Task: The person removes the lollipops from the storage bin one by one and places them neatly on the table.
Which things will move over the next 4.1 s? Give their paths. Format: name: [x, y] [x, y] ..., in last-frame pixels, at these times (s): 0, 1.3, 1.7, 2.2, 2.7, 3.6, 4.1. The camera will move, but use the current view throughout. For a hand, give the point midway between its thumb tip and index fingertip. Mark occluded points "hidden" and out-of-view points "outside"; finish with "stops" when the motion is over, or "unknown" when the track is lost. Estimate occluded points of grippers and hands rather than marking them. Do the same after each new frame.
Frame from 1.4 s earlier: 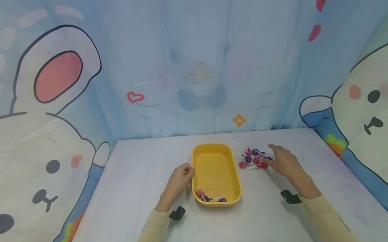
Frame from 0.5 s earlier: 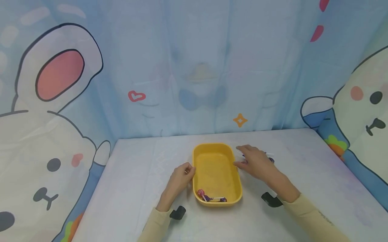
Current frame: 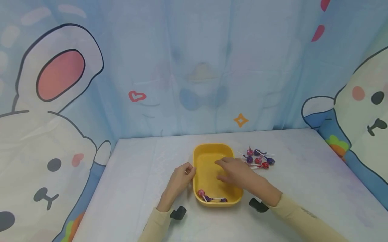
pink lollipop: [202, 194] [201, 192] [200, 193] [202, 195] [202, 195] [202, 194] [206, 184]
right hand: [227, 169] [211, 189] [211, 190] [211, 192] [211, 195] [211, 194] [215, 184]

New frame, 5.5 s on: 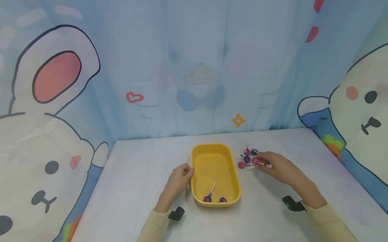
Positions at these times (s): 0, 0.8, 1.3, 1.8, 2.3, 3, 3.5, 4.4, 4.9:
pink lollipop: [256, 162] [276, 169] [278, 171] [280, 172] [283, 174] stops
purple lollipop: [208, 198] [208, 198] [208, 198] [208, 198] [208, 198] [208, 198] [207, 198] [207, 197] [211, 185]
right hand: [264, 162] [282, 169] [271, 164] [252, 161] [235, 168] [219, 187] [215, 197] [215, 197] [219, 185]

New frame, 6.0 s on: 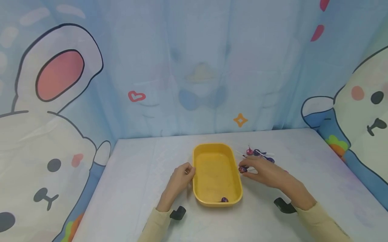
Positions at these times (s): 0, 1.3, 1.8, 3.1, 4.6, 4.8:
purple lollipop: [243, 169] [265, 173] stops
right hand: [250, 170] [271, 174] [265, 168] [233, 181] [234, 198] [231, 195]

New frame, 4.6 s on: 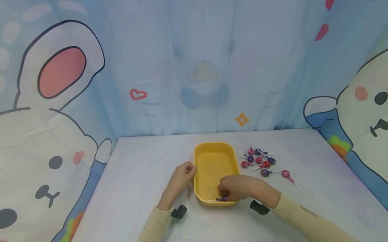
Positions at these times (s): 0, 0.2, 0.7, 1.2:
purple lollipop: [224, 198] [222, 194] [227, 178] [247, 167]
right hand: [235, 197] [233, 195] [237, 180] [255, 169]

